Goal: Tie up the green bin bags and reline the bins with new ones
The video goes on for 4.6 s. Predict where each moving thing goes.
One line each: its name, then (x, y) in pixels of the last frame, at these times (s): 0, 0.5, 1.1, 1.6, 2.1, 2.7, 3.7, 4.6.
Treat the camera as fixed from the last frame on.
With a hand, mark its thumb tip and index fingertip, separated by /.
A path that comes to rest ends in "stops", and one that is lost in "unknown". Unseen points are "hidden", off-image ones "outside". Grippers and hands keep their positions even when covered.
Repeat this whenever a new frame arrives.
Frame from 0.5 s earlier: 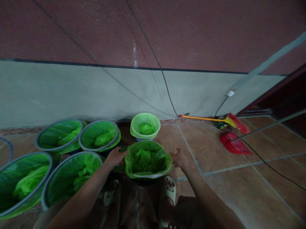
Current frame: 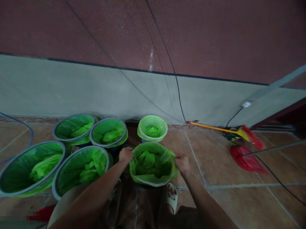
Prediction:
left hand: (133, 154)/(134, 152) (139, 144)/(134, 146) (133, 145)/(130, 141) (133, 148)/(133, 150) (134, 155)/(134, 156) (128, 152)/(129, 150) (138, 151)/(140, 150) unknown

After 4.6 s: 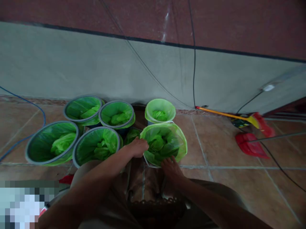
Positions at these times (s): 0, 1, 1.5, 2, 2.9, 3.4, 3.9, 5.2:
right hand: (164, 170)/(161, 168) (160, 155)/(157, 152) (166, 147)/(165, 144) (158, 152)/(158, 158) (164, 147)/(163, 150) (170, 126)/(168, 127) unknown

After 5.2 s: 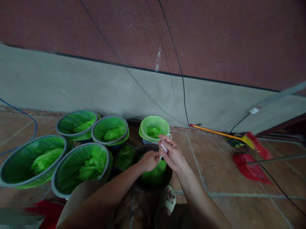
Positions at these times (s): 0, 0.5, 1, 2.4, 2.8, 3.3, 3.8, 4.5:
left hand: (160, 158)/(160, 163) (158, 155)/(157, 163) (155, 158)/(159, 157) (155, 147)/(154, 154) (161, 155)/(160, 160) (158, 151)/(157, 152) (154, 153)/(160, 153) (157, 154)/(159, 152)
right hand: (162, 141)/(160, 137) (158, 151)/(157, 150) (161, 151)/(158, 153) (164, 150)/(161, 152) (164, 142)/(158, 148) (159, 154)/(160, 159) (159, 154)/(158, 157) (160, 153)/(159, 156)

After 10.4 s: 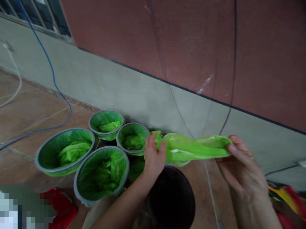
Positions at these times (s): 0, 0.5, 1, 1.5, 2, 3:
empty green bin bag: (187, 149) (198, 203) (200, 222) (190, 207) (201, 202) (209, 206)
left hand: (163, 142)/(158, 134) (195, 186)/(193, 190) (210, 213)/(206, 216) (185, 165)/(191, 166) (179, 171)/(185, 173) (189, 178)/(185, 178)
right hand: (224, 145)/(227, 139) (264, 188)/(265, 178) (229, 181)/(228, 174) (207, 189)/(208, 176) (237, 183)/(228, 176) (232, 187)/(223, 180)

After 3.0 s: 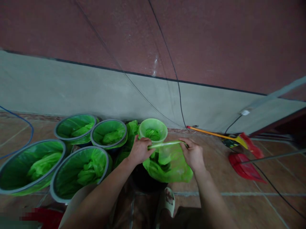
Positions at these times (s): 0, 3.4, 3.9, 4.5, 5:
empty green bin bag: (168, 162) (218, 109) (182, 151) (141, 200) (111, 218)
left hand: (154, 149)/(151, 150) (126, 118)/(129, 114) (126, 152)/(131, 157) (136, 173)/(136, 163) (77, 187)/(82, 168)
right hand: (182, 143)/(177, 140) (231, 181)/(221, 177) unknown

